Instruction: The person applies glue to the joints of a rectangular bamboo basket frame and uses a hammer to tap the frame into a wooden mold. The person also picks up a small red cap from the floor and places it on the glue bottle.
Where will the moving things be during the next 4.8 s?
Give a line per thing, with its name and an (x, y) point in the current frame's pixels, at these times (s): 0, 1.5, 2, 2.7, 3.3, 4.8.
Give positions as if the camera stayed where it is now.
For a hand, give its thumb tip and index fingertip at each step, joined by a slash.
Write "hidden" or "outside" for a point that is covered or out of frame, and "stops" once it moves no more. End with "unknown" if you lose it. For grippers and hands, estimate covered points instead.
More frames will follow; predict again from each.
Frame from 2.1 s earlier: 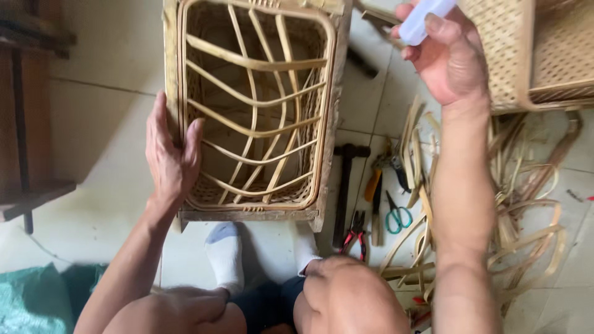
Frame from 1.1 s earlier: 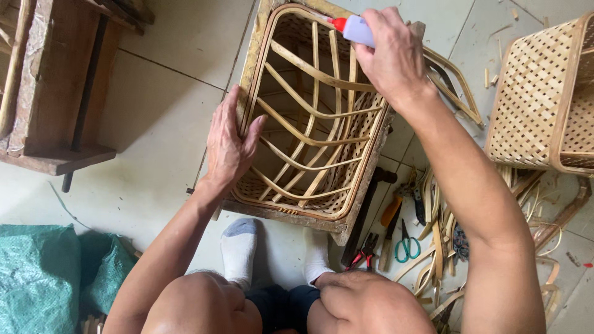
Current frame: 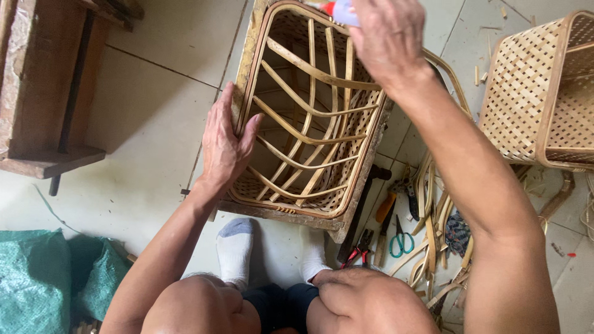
small glue bottle with red nozzle: (343, 12) (409, 45) (423, 57) (396, 120) (385, 155) (365, 214)
left hand: (259, 119)/(228, 81) (254, 119)/(226, 81) (252, 119)/(223, 80) (251, 116)/(223, 77) (251, 116)/(224, 81) (245, 120)/(222, 86)
right hand: (356, 14)/outside (411, 50)/(420, 40) (429, 65)/(436, 57) (403, 113)/(387, 121) (389, 149)/(375, 150) (371, 208)/(358, 212)

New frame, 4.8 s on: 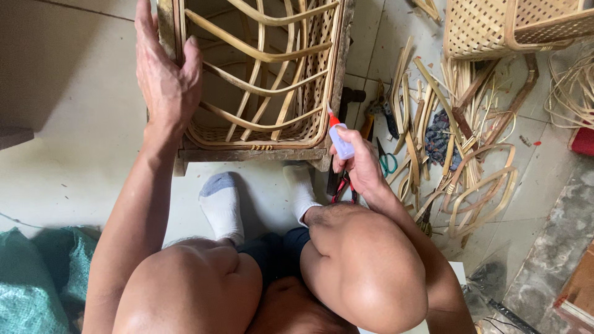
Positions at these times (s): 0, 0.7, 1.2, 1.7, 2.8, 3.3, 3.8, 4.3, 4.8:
small glue bottle with red nozzle: (341, 139) (353, 165) (334, 164) (314, 164) (267, 165) (246, 168) (234, 165) (215, 162) (210, 143)
left hand: (186, 50)/(142, 1) (200, 127)/(157, 84) (203, 156)/(165, 119) (205, 156)/(169, 122) (198, 157)/(162, 125) (200, 156)/(164, 126) stops
right hand: (345, 130)/(334, 139) (342, 178)/(351, 160) (335, 170)/(337, 153) (313, 169)/(319, 159) (271, 169)/(277, 161) (247, 171)/(257, 161) (240, 167)/(246, 157) (212, 164)/(222, 148) (208, 146)/(218, 130)

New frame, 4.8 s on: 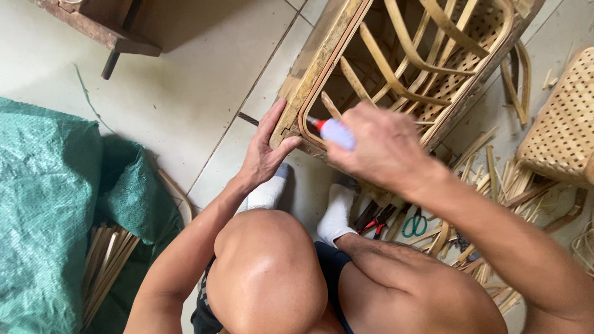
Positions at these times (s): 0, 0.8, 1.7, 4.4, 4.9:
small glue bottle with red nozzle: (336, 134) (335, 72) (386, 13) hidden hidden
right hand: (333, 135)/(350, 127) (347, 61)/(343, 49) outside unknown

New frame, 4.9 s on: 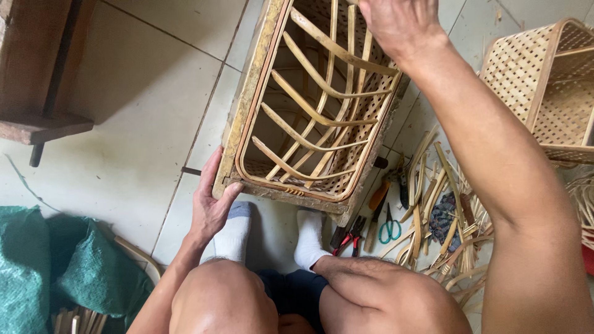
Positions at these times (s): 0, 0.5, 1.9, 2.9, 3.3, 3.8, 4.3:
small glue bottle with red nozzle: hidden (376, 3) (431, 47) (407, 121) (391, 162) (383, 184) (375, 202)

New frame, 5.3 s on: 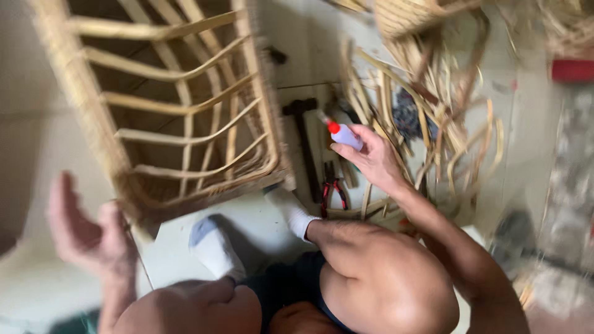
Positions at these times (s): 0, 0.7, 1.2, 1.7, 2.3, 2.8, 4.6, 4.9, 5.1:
small glue bottle with red nozzle: (345, 136) (396, 226) outside hidden hidden hidden hidden hidden hidden
small glue bottle with red nozzle: hidden hidden hidden hidden hidden hidden (409, 156) (430, 148) (432, 146)
left hand: (116, 197)/(61, 177) (289, 225)/(293, 204) (399, 276)/(399, 260) (393, 283)/(391, 264) (359, 231)/(351, 208) (344, 191)/(330, 172) (418, 169)/(407, 170) (443, 142)/(428, 154) (445, 142)/(429, 151)
right hand: (338, 147)/(339, 128) (394, 234)/(388, 220) outside (429, 281)/(431, 279) (398, 248)/(401, 250) (404, 246)/(408, 247) (465, 251)/(472, 245) (380, 231)/(377, 227) (369, 210)/(368, 208)

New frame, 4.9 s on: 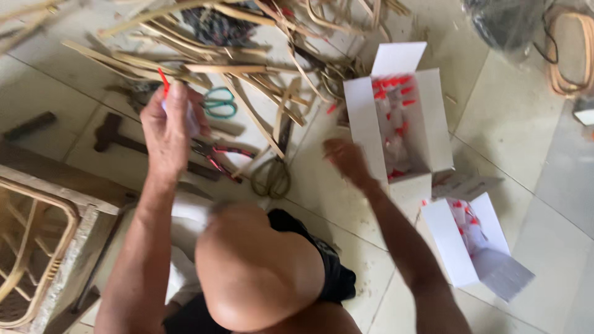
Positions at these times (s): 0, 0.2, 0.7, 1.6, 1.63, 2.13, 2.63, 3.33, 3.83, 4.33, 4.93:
small glue bottle with red nozzle: (176, 107) (174, 104) (182, 94) (155, 109) (150, 112) outside outside (229, 112) (434, 90) (456, 83) (441, 91)
large shears with brass handles: (320, 71) (320, 71) (335, 83) (238, 105) (230, 105) (63, 71) (249, 72) (352, 122) stops
left hand: (179, 88)/(198, 103) (180, 86)/(195, 100) (170, 79)/(201, 83) (161, 105)/(169, 105) (155, 107)/(163, 107) outside outside (250, 96)/(240, 101) (451, 91)/(454, 79) (472, 90)/(468, 80) (459, 97)/(454, 83)
right hand: (332, 146)/(330, 141) (315, 128)/(315, 124) (345, 93)/(351, 86) (237, 149)/(252, 87) (229, 149)/(243, 84) (75, 135)/(100, 51) (237, 93)/(253, 62) (448, 130)/(451, 127) (407, 151)/(404, 145) (420, 144)/(424, 143) (429, 132)/(429, 135)

